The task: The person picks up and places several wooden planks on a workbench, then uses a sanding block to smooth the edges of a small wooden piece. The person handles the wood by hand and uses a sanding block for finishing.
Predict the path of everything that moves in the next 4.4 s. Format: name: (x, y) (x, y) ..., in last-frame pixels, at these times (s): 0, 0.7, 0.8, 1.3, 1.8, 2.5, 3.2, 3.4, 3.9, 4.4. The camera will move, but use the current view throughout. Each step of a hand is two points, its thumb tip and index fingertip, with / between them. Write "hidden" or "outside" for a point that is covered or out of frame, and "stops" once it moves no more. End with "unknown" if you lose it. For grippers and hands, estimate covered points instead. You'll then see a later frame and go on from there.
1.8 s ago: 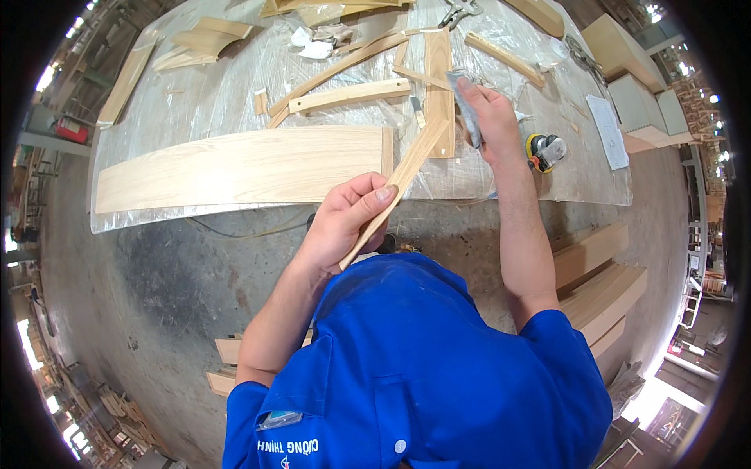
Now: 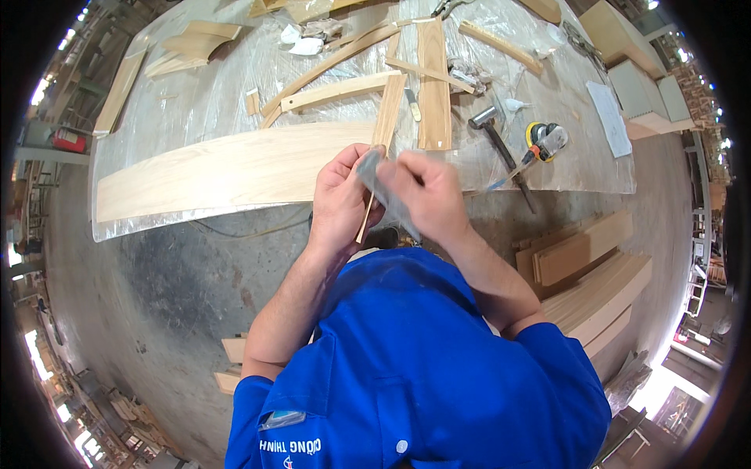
thin wooden veneer strip: (380, 143) (375, 146) (380, 149) (384, 152) (370, 138) (351, 142) (349, 143) (350, 135) stops
gray sanding block: (388, 197) (392, 203) (401, 171) (410, 146) (379, 220) (365, 241) (363, 241) (365, 215) (370, 202) (363, 237)
left hand: (372, 147)/(383, 161) (367, 151)/(380, 163) (371, 156)/(383, 167) (376, 155)/(389, 169) (362, 145)/(375, 158) (342, 143)/(356, 150) stops
right hand: (385, 163)/(398, 188) (382, 167)/(398, 192) (392, 140)/(402, 165) (406, 113)/(407, 143) (373, 185)/(385, 209) (354, 206)/(369, 228) (354, 204)/(368, 224) (356, 185)/(368, 207) (354, 188)/(370, 207) (352, 207)/(370, 223)

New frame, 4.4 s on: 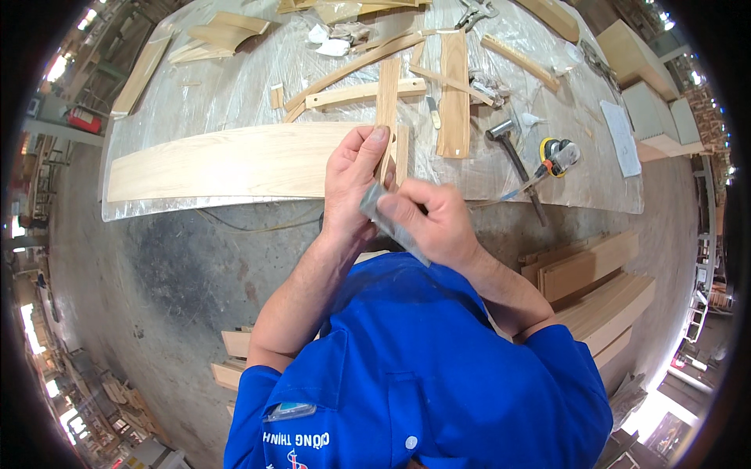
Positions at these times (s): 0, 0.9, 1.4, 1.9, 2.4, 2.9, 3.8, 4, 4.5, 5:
thin wooden veneer strip: (385, 127) (386, 120) (404, 134) (409, 169) (410, 185) (377, 193) (373, 260) (376, 264) (367, 263) (369, 260)
gray sanding block: (394, 224) (397, 216) (422, 159) (484, 103) (449, 148) (425, 155) (417, 190) (416, 223) (396, 202) (396, 204)
left hand: (381, 128)/(391, 137) (384, 120)/(392, 129) (397, 131)/(407, 145) (404, 176)/(412, 186) (407, 190)/(409, 192) (383, 147)/(390, 146) (369, 188)/(387, 196) (382, 188)/(398, 196) (368, 172)/(381, 179) (372, 157)/(390, 169)
right hand: (388, 193)/(401, 212) (390, 184)/(402, 203) (414, 129)/(422, 154) (487, 68)/(472, 82) (451, 118)/(441, 126) (421, 131)/(419, 143) (409, 156)/(414, 180) (410, 181)/(413, 205) (390, 159)/(387, 184) (400, 146)/(392, 174)

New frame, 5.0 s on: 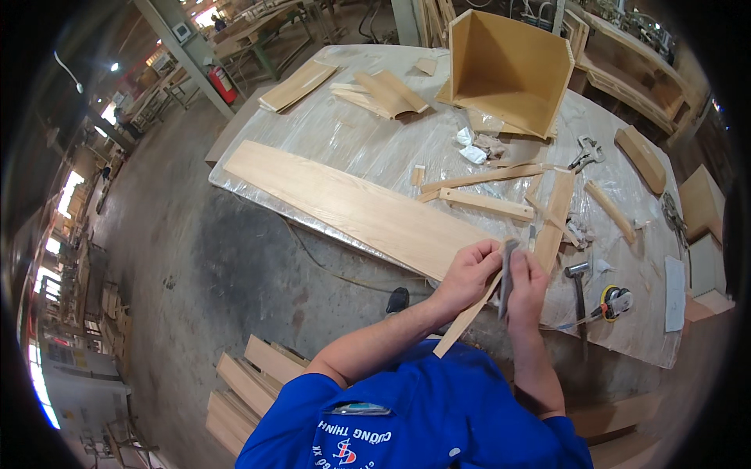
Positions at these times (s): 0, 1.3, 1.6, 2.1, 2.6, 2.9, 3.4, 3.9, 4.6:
thin wooden veneer strip: (478, 306) (477, 287) (486, 288) (492, 282) (492, 280) (499, 287) (501, 286) (499, 289) (503, 301)
gray sanding block: (506, 279) (527, 247) (521, 241) (527, 231) (519, 246) (526, 251) (532, 252) (542, 228) (532, 239)
left hand: (505, 248)/(509, 259) (496, 244)/(498, 253) (505, 249)/(506, 259) (512, 246)/(513, 255) (511, 243)/(513, 250) (519, 250)/(521, 260) (524, 252)/(525, 261) (524, 255)/(522, 265) (519, 266)/(518, 274)
right hand: (520, 248)/(510, 262) (537, 225)/(527, 244) (531, 221)/(522, 236) (537, 215)/(528, 232) (532, 222)/(521, 238) (539, 227)/(528, 243) (550, 223)/(538, 234) (554, 210)/(543, 226) (542, 221)/(534, 236)

